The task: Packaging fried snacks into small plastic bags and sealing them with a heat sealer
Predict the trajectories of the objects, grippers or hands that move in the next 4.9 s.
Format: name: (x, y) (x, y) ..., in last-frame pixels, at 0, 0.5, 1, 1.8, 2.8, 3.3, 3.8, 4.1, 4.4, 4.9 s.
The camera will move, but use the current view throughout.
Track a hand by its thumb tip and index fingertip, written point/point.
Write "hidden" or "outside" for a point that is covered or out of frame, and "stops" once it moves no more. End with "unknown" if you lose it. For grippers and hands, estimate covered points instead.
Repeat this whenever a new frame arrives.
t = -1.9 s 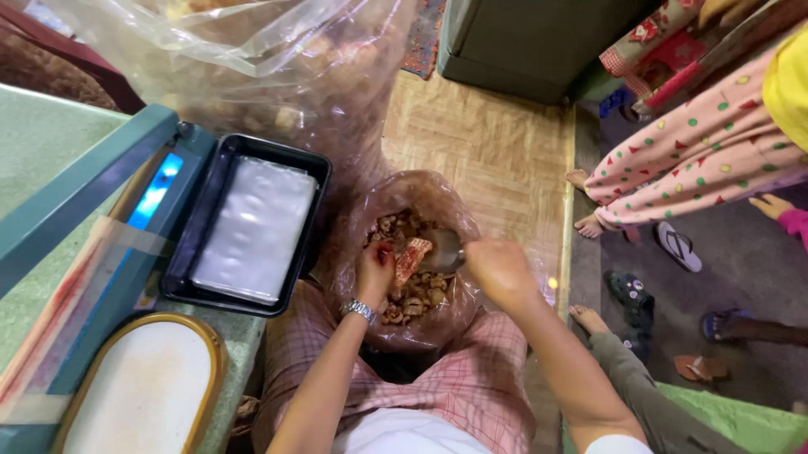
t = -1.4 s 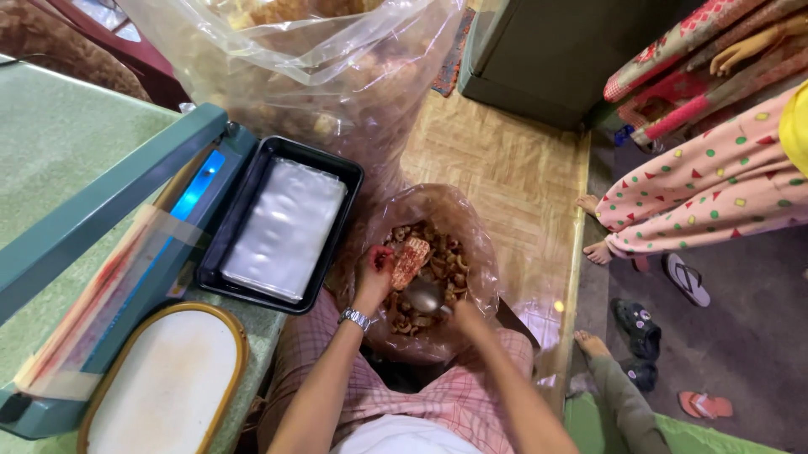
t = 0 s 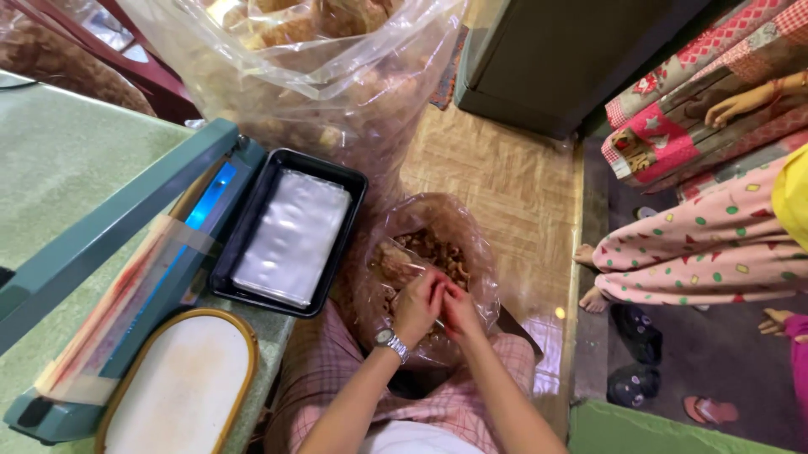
small clear snack bag: (401, 265) (433, 292) (417, 282) (348, 285) (121, 350) (131, 353) (119, 376) (101, 387) (95, 442) (174, 367)
left hand: (441, 287)/(444, 285) (396, 307)/(417, 255) (420, 329)/(416, 285) (336, 327)/(344, 271) (93, 411)/(88, 357) (137, 403)/(81, 363) (99, 378)/(75, 376) (85, 381)/(71, 384) (28, 446)/outside (73, 356)/(52, 372)
right hand: (440, 286)/(438, 281) (442, 293)/(442, 285) (445, 294)/(439, 280) (361, 321)/(384, 229) (179, 340)/(142, 312) (188, 336)/(147, 320) (135, 341)/(115, 343) (116, 361)/(94, 358) (142, 347)/(141, 349) (128, 302)/(145, 299)

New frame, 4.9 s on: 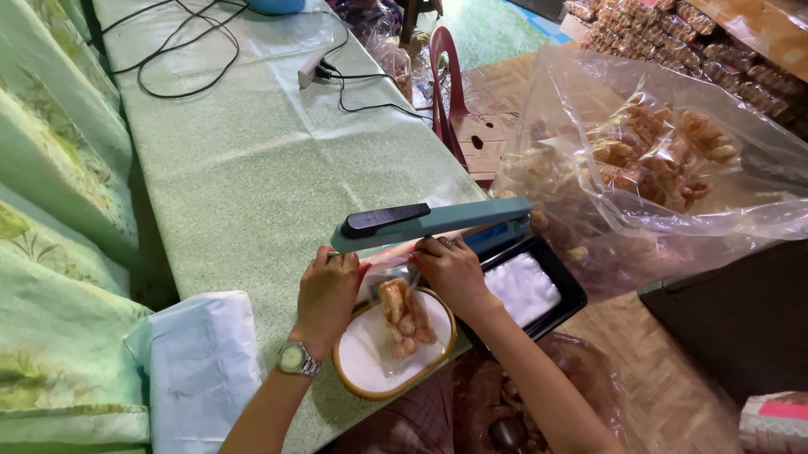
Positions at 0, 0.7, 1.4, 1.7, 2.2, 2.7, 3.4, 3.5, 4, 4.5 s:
small clear snack bag: (403, 317) (438, 309) (519, 323) (505, 308) (438, 280) (451, 283) (396, 286) (398, 292) (404, 291) (405, 295)
left hand: (366, 267)/(352, 267) (465, 341)/(405, 277) (475, 343)/(497, 271) (475, 338)/(478, 264) (458, 330)/(420, 247) (453, 316)/(409, 265) (394, 310)/(372, 271) (390, 312)/(371, 270) (398, 315)/(384, 261) (403, 279)/(398, 276)
right hand: (413, 259)/(419, 264) (502, 303)/(485, 302) (523, 358)/(503, 312) (527, 316)/(524, 307) (591, 411)/(588, 398) (484, 299)/(452, 268) (440, 297)/(415, 275) (442, 300)/(413, 277) (438, 291)/(409, 267) (416, 275)/(407, 271)

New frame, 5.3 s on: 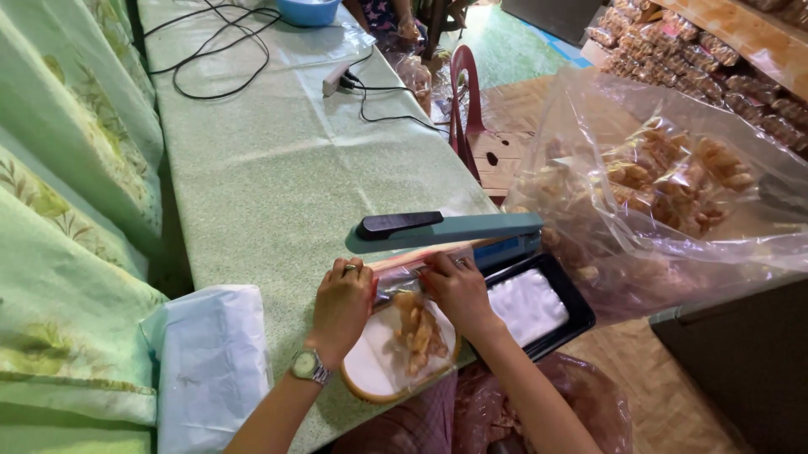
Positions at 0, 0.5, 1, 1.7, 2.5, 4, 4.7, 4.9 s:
small clear snack bag: (414, 328) (419, 310) (422, 302) (422, 302) (419, 318) (416, 314) (425, 310) (436, 315)
teal heat sealer with black-grip lever: (446, 230) (446, 230) (451, 227) (442, 242) (453, 248) (450, 250) (450, 230) (450, 230)
left hand: (376, 279)/(366, 279) (380, 268)/(370, 249) (376, 262)/(384, 265) (392, 240)/(386, 226) (389, 234)/(383, 249) (398, 227)/(385, 242) (390, 326)/(363, 288) (431, 337)/(428, 296)
right hand: (420, 278)/(422, 276) (424, 259)/(426, 257) (451, 228)/(443, 234) (378, 208)/(378, 179) (410, 314)/(411, 304) (419, 297)/(426, 292) (435, 340)/(428, 304) (441, 343)/(449, 318)

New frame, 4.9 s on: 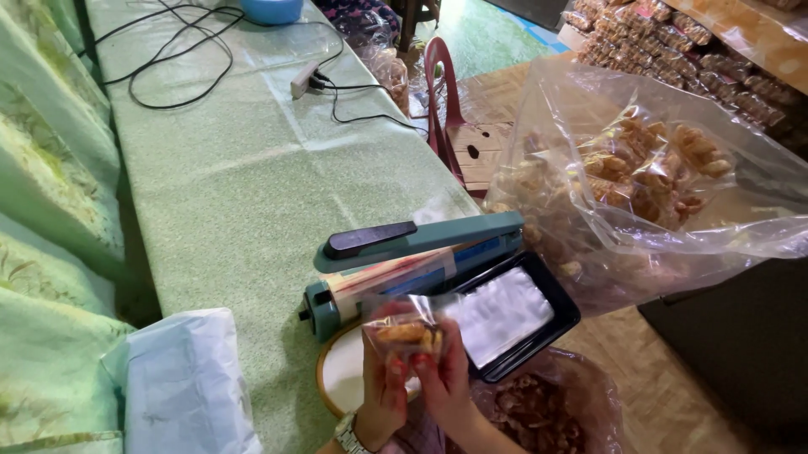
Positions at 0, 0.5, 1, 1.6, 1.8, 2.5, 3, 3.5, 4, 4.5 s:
small clear snack bag: (407, 332) (439, 346) (426, 351) (426, 354) (426, 355) (479, 326) (629, 147) hidden hidden hidden
left hand: (402, 358)/(398, 311) (434, 371)/(436, 322) (423, 374)/(426, 326) (415, 382)/(417, 321) (388, 384)/(392, 318) (405, 370)/(407, 322) (438, 382)/(436, 338) (255, 271)/(287, 254) (271, 331)/(299, 271) (463, 332)/(467, 330)
right hand: (417, 358)/(423, 330) (440, 376)/(451, 338) (426, 381)/(441, 342) (429, 380)/(445, 343) (426, 376)/(438, 337) (479, 358)/(500, 341) (548, 244)/(581, 213) (522, 364)/(525, 350) (543, 401)/(548, 386) (528, 405)/(528, 396)

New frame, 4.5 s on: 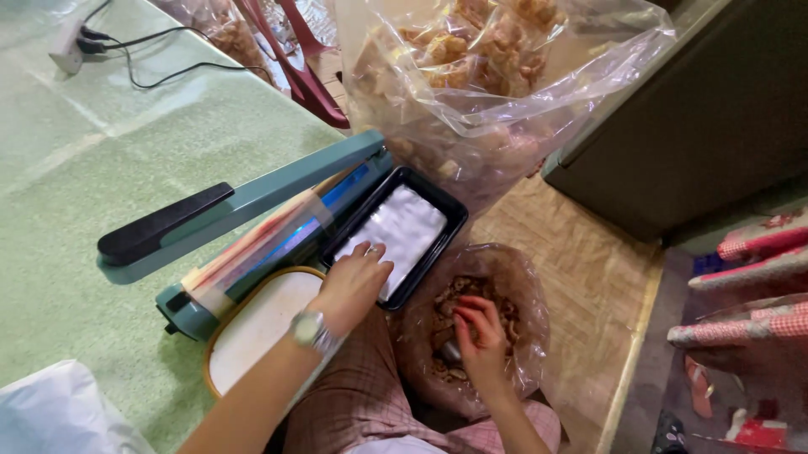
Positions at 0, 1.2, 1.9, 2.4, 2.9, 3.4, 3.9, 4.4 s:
metal scoop: (451, 352) (451, 352) (451, 352) (459, 346) (478, 349) (472, 348) (463, 351) (464, 352)
small clear snack bag: (394, 235) (401, 243) (393, 224) (433, 382) (422, 367) (426, 339) (413, 344) (424, 341)
left hand: (375, 277)/(379, 273) (370, 258)/(375, 261) (393, 206)/(373, 206) (431, 382)/(440, 369) (401, 363)/(408, 329) (424, 353)/(418, 327) (411, 350)/(414, 341) (419, 348)/(420, 340)
right hand: (455, 319)/(453, 311) (496, 297)/(496, 288) (496, 355)/(499, 350) (469, 364)/(471, 370) (495, 357)/(494, 359) (489, 364)/(489, 367) (464, 374)/(458, 362) (477, 371)/(478, 357)

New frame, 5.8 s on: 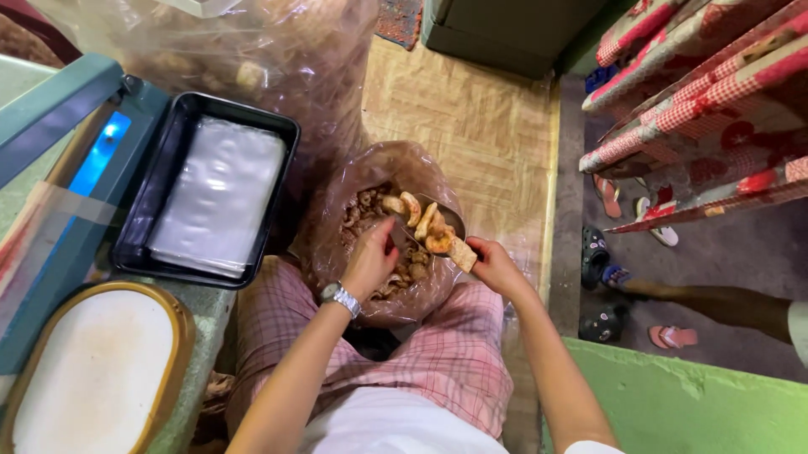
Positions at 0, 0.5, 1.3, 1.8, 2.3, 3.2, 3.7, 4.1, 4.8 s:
metal scoop: (441, 230) (444, 237) (439, 230) (441, 228) (438, 231) (455, 209) (407, 239) (382, 261) hidden
small clear snack bag: (394, 236) (378, 214) (356, 190) (401, 237) (403, 245) (380, 229) (389, 237) (395, 239) (401, 237)
left hand: (395, 253)/(395, 222) (384, 217)/(359, 192) (393, 221)/(398, 212) (393, 231)/(396, 225) (387, 231)/(390, 225) (368, 219)/(371, 209) (380, 226)/(385, 219) (390, 222)/(368, 186) (413, 299)/(403, 215)
right hand: (459, 267)/(454, 252) (478, 279)/(471, 258) (477, 265)/(461, 247) (466, 248)/(471, 249) (457, 245)/(470, 244) (491, 236)/(487, 218) (422, 268)/(432, 236) (409, 237)/(411, 233) (447, 198)/(427, 215)

